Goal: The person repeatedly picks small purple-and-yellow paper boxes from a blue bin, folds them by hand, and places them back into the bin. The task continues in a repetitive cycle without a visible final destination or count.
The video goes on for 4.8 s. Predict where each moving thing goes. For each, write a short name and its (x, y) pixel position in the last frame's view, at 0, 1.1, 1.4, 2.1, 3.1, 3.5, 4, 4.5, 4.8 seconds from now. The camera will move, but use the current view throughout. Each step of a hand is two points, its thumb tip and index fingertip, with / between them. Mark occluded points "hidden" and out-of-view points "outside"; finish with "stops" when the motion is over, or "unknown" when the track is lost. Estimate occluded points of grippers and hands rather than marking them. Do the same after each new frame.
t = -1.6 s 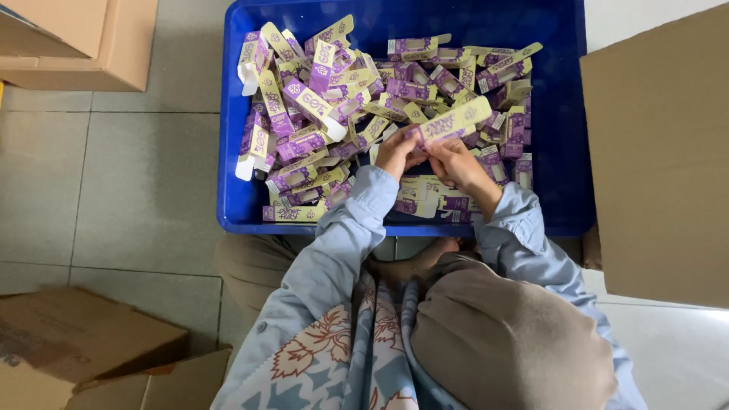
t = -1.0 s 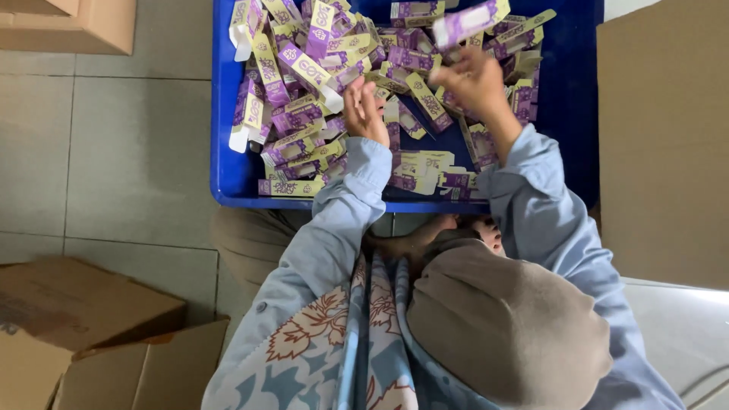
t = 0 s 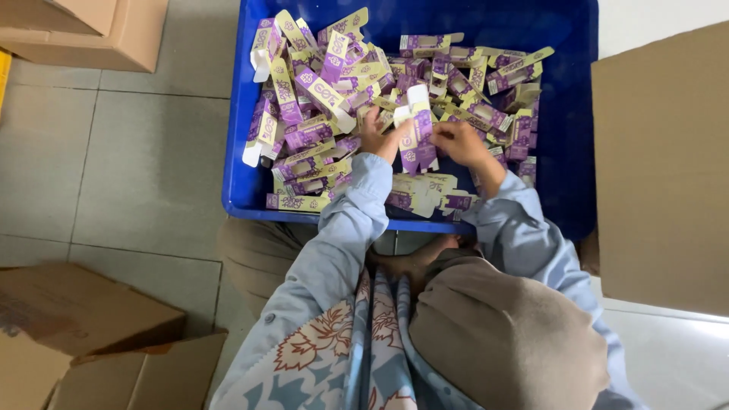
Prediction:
purple-and-yellow paper box: (416, 131) (421, 120) (430, 134) (437, 140) (441, 147) stops
left hand: (412, 122)/(377, 107) (422, 104)/(386, 108) (421, 157)/(436, 119) (439, 143)/(422, 102) (443, 157)/(430, 130) (439, 158)/(421, 119) (440, 153)/(426, 129) (445, 154)/(430, 135) (444, 159)/(435, 141)
right hand: (433, 143)/(430, 140) (428, 135)/(433, 126) (438, 137)/(440, 135) (431, 125)/(445, 103) (425, 147)/(435, 130) (423, 151)/(437, 140) (426, 154)/(438, 140) (438, 141)/(441, 144) (437, 144)/(445, 128)

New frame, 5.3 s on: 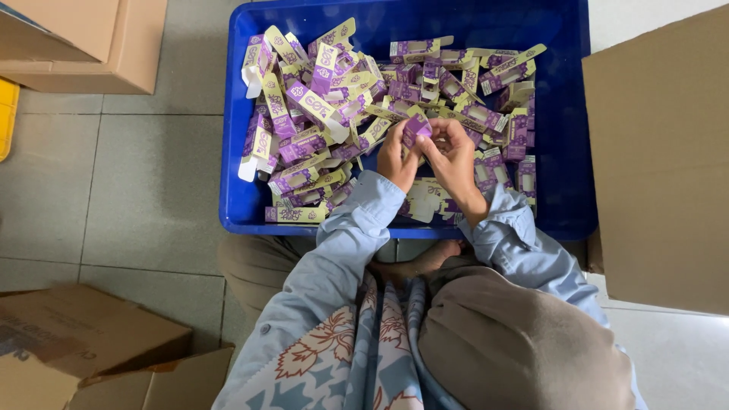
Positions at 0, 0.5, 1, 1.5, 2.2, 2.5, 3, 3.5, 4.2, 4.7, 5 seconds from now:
purple-and-yellow paper box: (416, 134) (411, 158) (413, 164) (409, 165) (405, 167) (406, 167) (406, 169) (407, 161) (403, 145) (407, 156) (416, 156)
left hand: (423, 139)/(413, 119) (403, 134)/(412, 131) (413, 133)/(419, 135) (408, 133)/(410, 135) (407, 133)/(410, 133) (411, 137)/(412, 135) (412, 143)/(414, 141) (412, 164)/(412, 147) (410, 153)/(396, 122) (419, 162)/(412, 141) (429, 163)/(419, 141)
right hand: (417, 137)/(426, 123) (419, 139)/(423, 120) (429, 137)/(424, 131) (424, 139)/(420, 138) (421, 142)/(419, 135) (422, 147)/(417, 136) (418, 152)/(419, 137) (416, 156)/(422, 142) (425, 149)/(432, 125) (408, 162)/(412, 138) (427, 142)/(425, 137)

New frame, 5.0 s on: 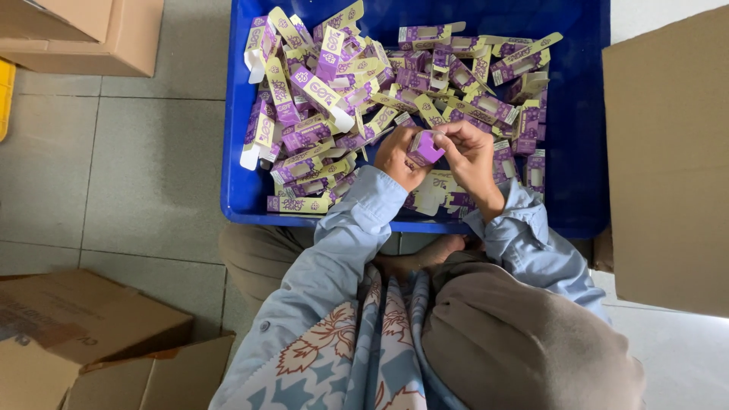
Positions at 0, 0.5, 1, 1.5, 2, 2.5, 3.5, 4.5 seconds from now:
right hand: (436, 135)/(434, 130) (425, 151)/(425, 131) (423, 166)/(427, 138) (421, 159)/(427, 138) (430, 148)/(440, 132) (433, 142)/(442, 123) (421, 155)/(427, 142) (432, 156)/(445, 139)

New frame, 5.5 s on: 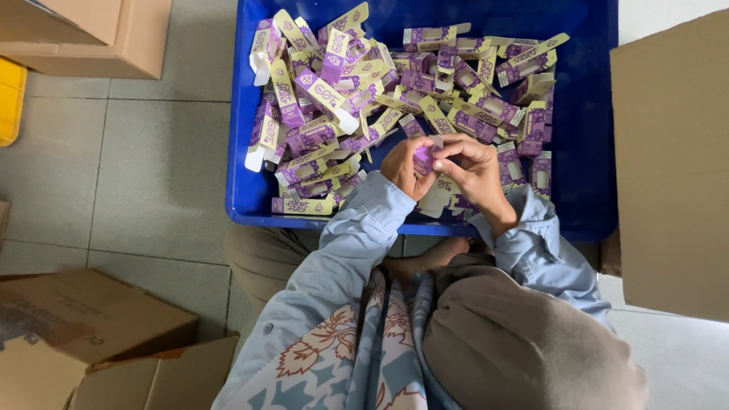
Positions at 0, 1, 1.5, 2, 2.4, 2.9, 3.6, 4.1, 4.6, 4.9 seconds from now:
purple-and-yellow paper box: (425, 158) (431, 162) (431, 159) (428, 159) (431, 158) (431, 157) (432, 158) (433, 158) (425, 151) (404, 159)
left hand: (443, 160)/(431, 142) (450, 164)/(437, 145) (446, 160)/(438, 146) (443, 161)/(431, 145) (444, 162)/(434, 145) (442, 164)/(433, 144) (437, 171)/(430, 145) (439, 168)/(432, 145) (445, 155)/(427, 133) (385, 125)/(403, 135)
right hand: (430, 162)/(434, 153) (442, 151)/(444, 144) (444, 150)/(441, 145) (439, 149)/(437, 147) (441, 149)/(442, 141) (441, 147)/(440, 142) (444, 148)/(436, 140) (443, 151)/(440, 146) (453, 153)/(437, 138) (430, 170)/(426, 143)

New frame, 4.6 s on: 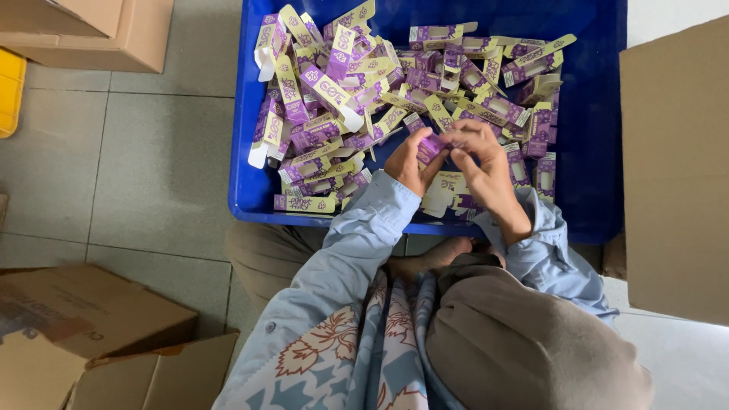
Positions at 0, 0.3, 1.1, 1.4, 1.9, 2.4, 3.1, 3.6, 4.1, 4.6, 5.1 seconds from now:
purple-and-yellow paper box: (429, 149) (407, 156) (428, 156) (432, 150) (432, 156) (432, 154) (483, 102) (486, 68) stops
purple-and-yellow paper box: (439, 192) (439, 192) (439, 192) (439, 192) (439, 192) (439, 192) (439, 192) (424, 198) (438, 202) (430, 143) (457, 119)
left hand: (449, 153)/(431, 131) (388, 122)/(407, 133) (411, 132)/(428, 143) (409, 129)/(423, 131) (414, 130)/(429, 129) (412, 128)/(426, 129) (387, 126)/(393, 119) (375, 121)/(378, 121) (378, 123)/(379, 120) (442, 136)/(448, 123) (426, 140)/(419, 139)
right hand: (458, 152)/(442, 136) (434, 168)/(431, 141) (428, 149)/(432, 140) (438, 163)/(429, 152) (437, 169)/(430, 149) (452, 162)/(436, 148) (481, 116)/(490, 122) (426, 194)/(418, 171) (418, 187)/(415, 188) (432, 147)/(435, 150) (429, 138)/(434, 131)

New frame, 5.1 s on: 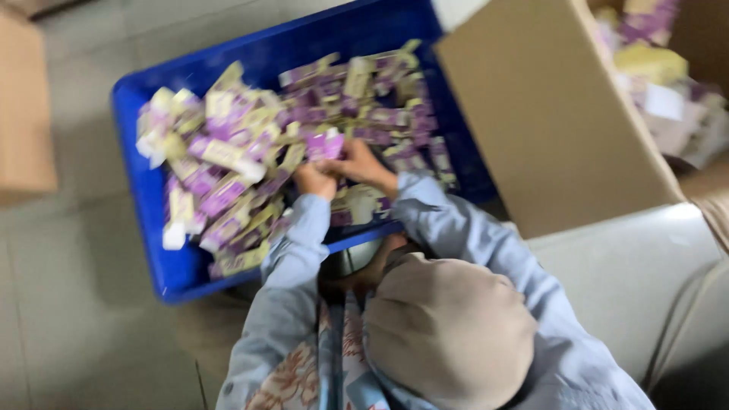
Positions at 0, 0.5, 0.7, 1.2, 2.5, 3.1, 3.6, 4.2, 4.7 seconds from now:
purple-and-yellow paper box: (325, 148) (328, 139) (317, 147) (304, 163) (294, 176) (298, 176) (291, 179) (265, 188) (261, 194)
left hand: (331, 168)/(325, 169) (334, 164)/(309, 144) (329, 168)/(306, 148) (352, 165)/(328, 151) (335, 162)/(311, 135) (334, 159)/(316, 136) (331, 161)/(324, 147) (331, 173)/(322, 161) (337, 180)/(328, 170)
right hand: (323, 168)/(327, 160) (311, 160)/(324, 146) (309, 166)/(319, 154) (327, 150)/(329, 133) (326, 151)/(327, 131) (327, 148)/(336, 136) (329, 145)/(335, 144) (325, 164)/(326, 160) (331, 166)/(328, 170)

